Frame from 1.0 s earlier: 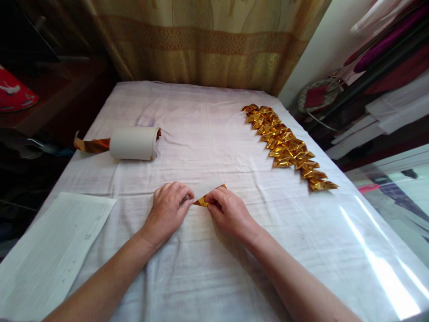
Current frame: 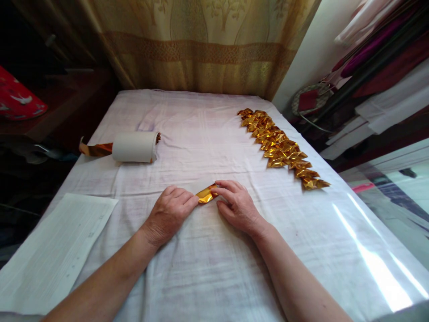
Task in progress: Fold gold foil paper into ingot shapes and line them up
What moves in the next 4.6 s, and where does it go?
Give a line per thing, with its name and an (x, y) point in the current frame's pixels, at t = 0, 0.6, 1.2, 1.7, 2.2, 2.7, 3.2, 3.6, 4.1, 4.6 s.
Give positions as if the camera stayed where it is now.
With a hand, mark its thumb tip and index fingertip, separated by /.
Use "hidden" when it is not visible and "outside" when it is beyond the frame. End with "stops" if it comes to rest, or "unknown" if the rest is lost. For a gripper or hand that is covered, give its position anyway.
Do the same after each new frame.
gold foil paper sheet: (206, 195) (197, 202) (197, 198) (196, 199) (196, 198) (195, 199) (196, 199) (195, 200) (197, 202) (199, 207)
left hand: (194, 202)/(197, 202) (193, 222)/(200, 210) (194, 223)/(204, 210) (193, 224)/(205, 212) (195, 224)/(204, 211) (194, 223)/(204, 212) (195, 224)/(204, 213) (194, 218)/(200, 213) (186, 207)/(190, 199) (189, 210)/(191, 206)
right hand: (221, 201)/(209, 192) (206, 212)/(202, 211) (211, 202)/(211, 205) (211, 201)/(212, 205) (210, 201)/(210, 203) (214, 199)/(210, 202) (210, 200)/(208, 201) (207, 208)/(202, 207) (206, 214)/(203, 204) (206, 211)/(205, 207)

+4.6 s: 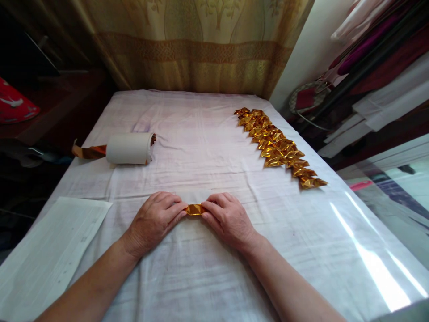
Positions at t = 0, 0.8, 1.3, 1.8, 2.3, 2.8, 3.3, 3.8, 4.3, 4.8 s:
left hand: (185, 212)/(186, 208) (186, 210)/(185, 212) (185, 208)/(183, 209) (184, 205)/(182, 204) (185, 205)/(182, 207) (191, 215)/(198, 203) (178, 239)/(184, 211) (196, 207)/(194, 199) (197, 211)/(204, 208) (198, 214)/(205, 214)
right hand: (202, 213)/(201, 208) (205, 205)/(204, 208) (204, 201)/(205, 203) (206, 199)/(206, 202) (190, 220)/(187, 197) (204, 219)/(204, 194) (203, 218)/(203, 195) (205, 217)/(204, 195) (210, 216)/(205, 199) (213, 208)/(202, 205)

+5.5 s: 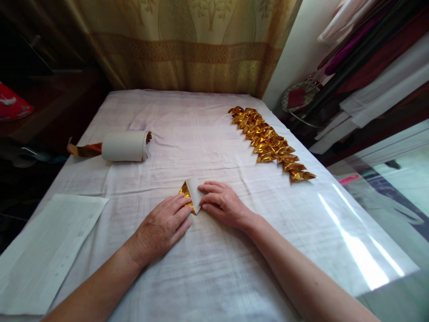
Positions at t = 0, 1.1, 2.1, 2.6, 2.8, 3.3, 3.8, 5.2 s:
left hand: (189, 220)/(193, 210) (187, 222)/(198, 211) (188, 221)/(197, 207) (189, 221)/(197, 208) (188, 221)/(197, 208) (189, 220)/(199, 209) (182, 212)/(187, 206) (181, 206)/(183, 198)
right hand: (203, 206)/(200, 206) (197, 203)/(197, 202) (199, 206)/(196, 199) (200, 211)/(195, 199) (201, 210)/(197, 195) (199, 215)/(195, 206) (201, 222)/(195, 210) (199, 210)/(191, 206)

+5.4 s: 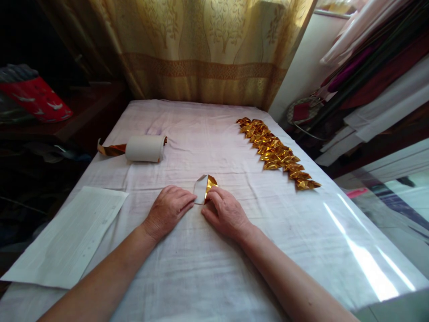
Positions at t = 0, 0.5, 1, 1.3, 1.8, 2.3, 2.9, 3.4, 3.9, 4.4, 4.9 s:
left hand: (194, 203)/(196, 199) (192, 202)/(200, 194) (196, 214)/(204, 201) (206, 217)/(209, 206) (208, 211)/(203, 211) (206, 210)/(205, 211) (207, 211)/(205, 212) (206, 205)/(202, 208) (207, 206)/(206, 205) (206, 215)/(211, 209) (202, 223)/(207, 212)
right hand: (205, 209)/(205, 203) (207, 201)/(208, 202) (214, 206)/(210, 206) (220, 208)/(213, 206) (208, 211)/(207, 210) (210, 211)/(209, 196) (211, 214)/(210, 211) (212, 207)/(211, 208) (211, 208)/(209, 208) (216, 220)/(210, 213) (213, 219)/(207, 212)

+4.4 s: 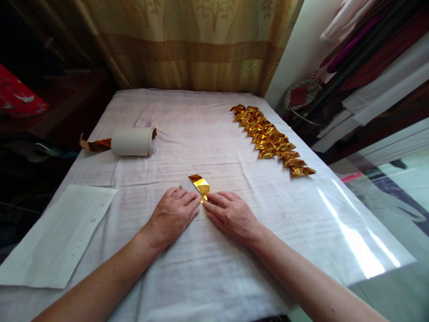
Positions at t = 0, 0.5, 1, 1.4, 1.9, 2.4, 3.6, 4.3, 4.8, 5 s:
left hand: (198, 208)/(204, 201) (194, 216)/(200, 205) (173, 197)/(178, 188) (183, 196)/(191, 191) (186, 201)/(193, 194) (187, 203)/(190, 198) (186, 195)/(187, 194) (186, 186)/(183, 188) (186, 189)/(192, 183) (187, 189)/(192, 185)
right hand: (208, 212)/(202, 206) (206, 212)/(200, 204) (206, 212)/(200, 206) (208, 210)/(202, 206) (209, 202)/(206, 199) (206, 204)/(202, 197) (198, 203)/(200, 196) (202, 186)/(204, 192) (205, 182)/(204, 184) (204, 184)/(200, 180)

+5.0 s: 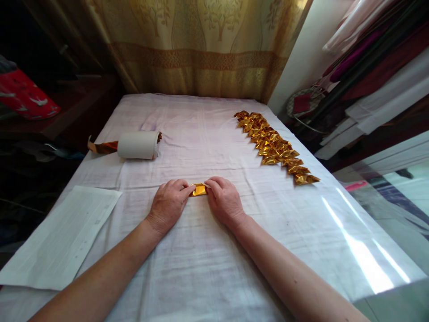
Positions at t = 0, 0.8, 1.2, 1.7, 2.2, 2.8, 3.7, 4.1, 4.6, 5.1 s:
gold foil paper sheet: (199, 190) (200, 188) (200, 189) (195, 189) (199, 190) (196, 190) (193, 178) (194, 171) (191, 168) (191, 167)
left hand: (190, 193)/(195, 189) (204, 207)/(209, 192) (189, 209)/(194, 191) (191, 209)/(194, 192) (189, 200)/(192, 191) (187, 193)/(187, 192) (184, 178)/(184, 181) (185, 174)/(184, 180) (180, 170)/(182, 171) (180, 171)/(179, 177)
right hand: (207, 189)/(203, 184) (204, 203)/(206, 183) (204, 202)/(207, 183) (196, 199)/(195, 182) (208, 196)/(205, 185) (207, 192)/(204, 189) (204, 177)/(199, 181) (204, 168)/(198, 168) (202, 167)/(197, 166) (201, 165)/(197, 164)

